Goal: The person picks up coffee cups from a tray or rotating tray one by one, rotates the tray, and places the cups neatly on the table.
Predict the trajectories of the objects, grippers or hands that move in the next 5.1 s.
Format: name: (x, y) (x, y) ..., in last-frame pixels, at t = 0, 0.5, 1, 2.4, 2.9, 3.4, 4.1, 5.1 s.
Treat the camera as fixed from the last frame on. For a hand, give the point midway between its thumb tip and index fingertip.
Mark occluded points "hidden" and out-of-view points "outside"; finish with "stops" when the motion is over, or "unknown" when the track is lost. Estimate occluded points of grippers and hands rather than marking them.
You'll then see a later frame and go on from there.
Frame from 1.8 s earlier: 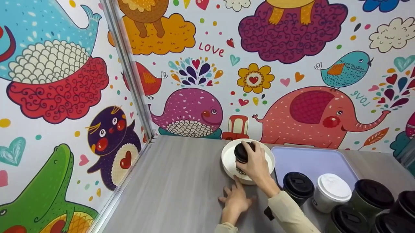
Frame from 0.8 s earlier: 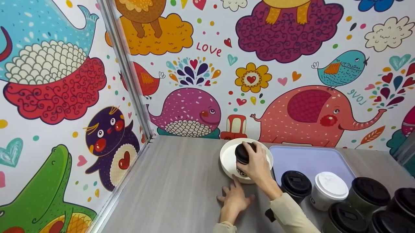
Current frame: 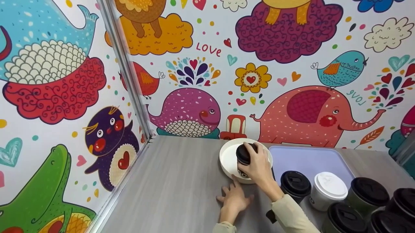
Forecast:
white coffee cup with black lid: (246, 161) (247, 161) (250, 163) (254, 170) (256, 174) (259, 181) (261, 188) (261, 193)
right hand: (241, 156) (243, 157) (245, 158) (249, 166) (251, 171) (254, 177) (255, 184) (256, 189)

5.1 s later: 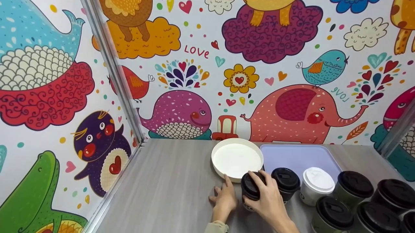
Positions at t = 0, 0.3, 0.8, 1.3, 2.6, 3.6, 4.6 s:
white coffee cup with black lid: (252, 190) (253, 191) (254, 192) (255, 193) (259, 197) (261, 199) (264, 202)
right hand: (247, 187) (247, 188) (248, 189) (249, 190) (251, 193) (252, 195) (256, 197)

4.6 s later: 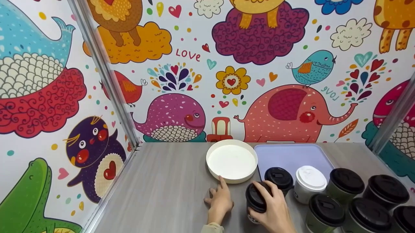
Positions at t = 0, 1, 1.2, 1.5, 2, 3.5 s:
white coffee cup with black lid: (258, 202) (260, 203) (261, 204) (264, 206) (271, 207) (280, 208)
right hand: (250, 198) (252, 199) (253, 200) (257, 201) (263, 202) (273, 204)

